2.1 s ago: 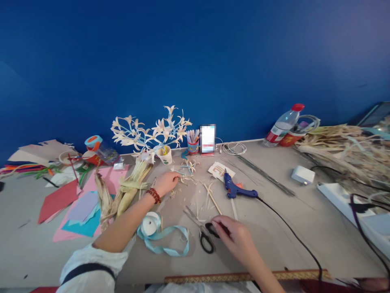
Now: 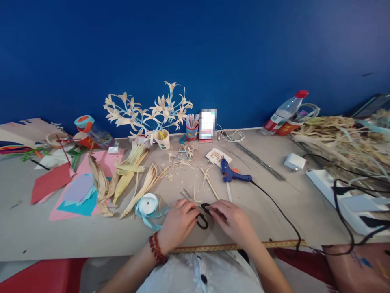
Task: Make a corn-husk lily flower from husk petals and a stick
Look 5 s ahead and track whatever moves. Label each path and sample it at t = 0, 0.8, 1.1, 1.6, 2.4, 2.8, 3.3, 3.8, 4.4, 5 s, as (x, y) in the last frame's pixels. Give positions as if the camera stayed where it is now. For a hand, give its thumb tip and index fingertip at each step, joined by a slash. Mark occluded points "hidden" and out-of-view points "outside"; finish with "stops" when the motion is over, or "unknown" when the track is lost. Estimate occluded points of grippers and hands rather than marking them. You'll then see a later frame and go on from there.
pale corn-husk petal strip: hidden (205, 191) (204, 201) (186, 189) (187, 188) (183, 190) (182, 188) (186, 188) (184, 188) (182, 186)
left hand: (198, 218)/(202, 216) (190, 201)/(194, 197) (196, 195)/(205, 208) (182, 192)/(183, 194) (185, 197)/(185, 198) (179, 196)/(179, 193) (178, 195)/(177, 186) (183, 194)/(184, 189) (181, 193)/(182, 191) (179, 193)/(179, 190)
right hand: (214, 210)/(210, 210) (215, 181)/(217, 186) (215, 189)/(217, 193) (212, 187)/(211, 188) (212, 182)/(209, 181) (208, 170)/(208, 166) (207, 161)/(207, 162) (207, 158)/(207, 158) (208, 163)/(202, 160) (208, 155)/(208, 155)

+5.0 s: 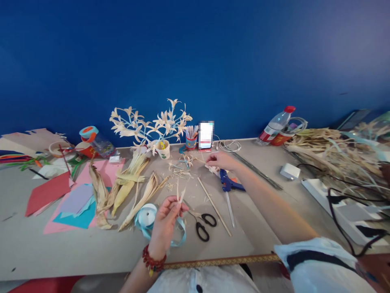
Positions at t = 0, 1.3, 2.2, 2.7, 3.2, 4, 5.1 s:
black-handled scissors: (200, 220) (200, 220) (200, 220) (200, 220) (200, 220) (200, 221) (207, 199)
pale corn-husk petal strip: (182, 196) (191, 209) (189, 211) (219, 202) (203, 208) (181, 199) (182, 203)
thin corn-husk scrap: (177, 189) (185, 200) (175, 197) hidden hidden hidden hidden
left hand: (180, 203)/(180, 200) (191, 202)/(191, 205) (174, 195)/(174, 195) unknown
right hand: (207, 165)/(207, 165) (194, 209)/(195, 207) (198, 221)/(201, 228) (223, 210)/(224, 219) (205, 211)/(207, 220) (209, 232)/(207, 224) (196, 213)/(206, 207)

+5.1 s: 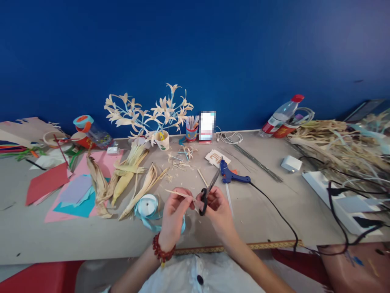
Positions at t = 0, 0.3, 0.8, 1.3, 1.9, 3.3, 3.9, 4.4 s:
black-handled scissors: (208, 191) (206, 196) (210, 193) (208, 211) (210, 210) (217, 195) (216, 196) (205, 213)
pale corn-husk petal strip: (181, 195) (186, 213) (192, 203) (200, 196) (201, 197) (192, 196) (200, 199) (193, 192)
left hand: (190, 197)/(189, 198) (184, 196)/(187, 197) (195, 201)/(192, 207) (200, 195)/(201, 202) (202, 194)/(203, 201) (200, 199)/(200, 202) (202, 201)/(201, 205) (196, 198)/(194, 202)
right hand: (195, 204)/(206, 199) (199, 213)/(207, 201) (208, 205)/(211, 202) (208, 224)/(209, 221) (203, 221)/(212, 221) (203, 205)/(215, 202) (203, 208)/(213, 201) (205, 228)/(210, 222)

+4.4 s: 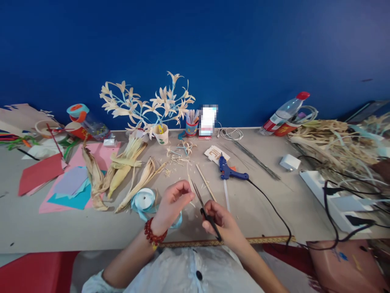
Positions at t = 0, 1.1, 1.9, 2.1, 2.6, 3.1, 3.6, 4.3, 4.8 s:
black-handled scissors: (204, 210) (203, 211) (210, 210) (215, 197) (215, 194) (213, 197) (203, 213) stops
pale corn-husk petal strip: (191, 188) (193, 187) (194, 201) (200, 208) (198, 203) (193, 194) (189, 188) stops
left hand: (194, 194)/(191, 198) (195, 197)/(190, 200) (197, 203)/(193, 207) (200, 210)/(197, 212) (197, 200)/(196, 202) (194, 193)/(194, 198) (191, 189)/(191, 194) stops
right hand: (203, 223)/(207, 218) (197, 222)/(209, 219) (203, 220)/(214, 217) (201, 210)/(210, 201) (203, 204)/(212, 197) (202, 209)/(209, 203) (200, 226)/(207, 220) stops

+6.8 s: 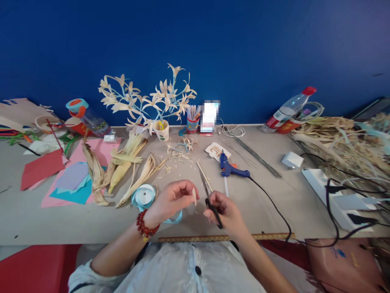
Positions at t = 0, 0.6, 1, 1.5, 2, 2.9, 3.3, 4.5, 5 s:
black-handled scissors: (208, 202) (212, 193) (212, 193) (205, 209) (204, 210) (200, 205) (205, 203) (197, 213) (197, 213)
pale corn-husk petal strip: (194, 197) (196, 201) (194, 200) (191, 191) (189, 190) (187, 186) (186, 184) (188, 196) (193, 197)
left hand: (196, 198)/(193, 202) (193, 198)/(192, 201) (194, 190)/(194, 195) (192, 190)/(190, 193) (193, 191)/(190, 194) (190, 185)/(190, 190) (187, 184)/(186, 188) (190, 194)/(189, 198) (189, 197)/(192, 199)
right hand: (201, 214)/(212, 208) (200, 203)/(209, 194) (199, 203)/(207, 197) (202, 223)/(208, 215) (200, 222)/(210, 216) (197, 217)/(202, 212) (199, 212)/(209, 213) (199, 201)/(189, 199) (197, 197)/(196, 198)

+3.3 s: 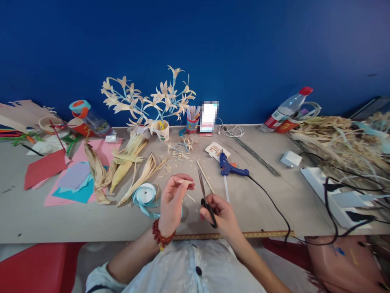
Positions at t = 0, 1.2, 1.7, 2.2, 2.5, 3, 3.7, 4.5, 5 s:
black-handled scissors: (205, 201) (198, 210) stops
pale corn-husk petal strip: (186, 182) (189, 194) (193, 195) (193, 192) (194, 194) (198, 194) (199, 194) (203, 192) (198, 193)
left hand: (187, 182)/(186, 186) (190, 191)/(189, 196) (189, 195)/(192, 196) (190, 193)/(193, 195) (190, 194)/(194, 196) (190, 194)/(195, 190) (193, 193)/(198, 196) (191, 192)/(195, 189) (192, 193)/(197, 195)
right hand: (199, 210)/(209, 211) (199, 198)/(189, 196) (197, 194)/(197, 195) (198, 193)/(197, 195) (199, 196)/(199, 199) (202, 194)/(201, 198) (203, 194)/(203, 198) (207, 190)/(206, 193) (202, 192)/(200, 195)

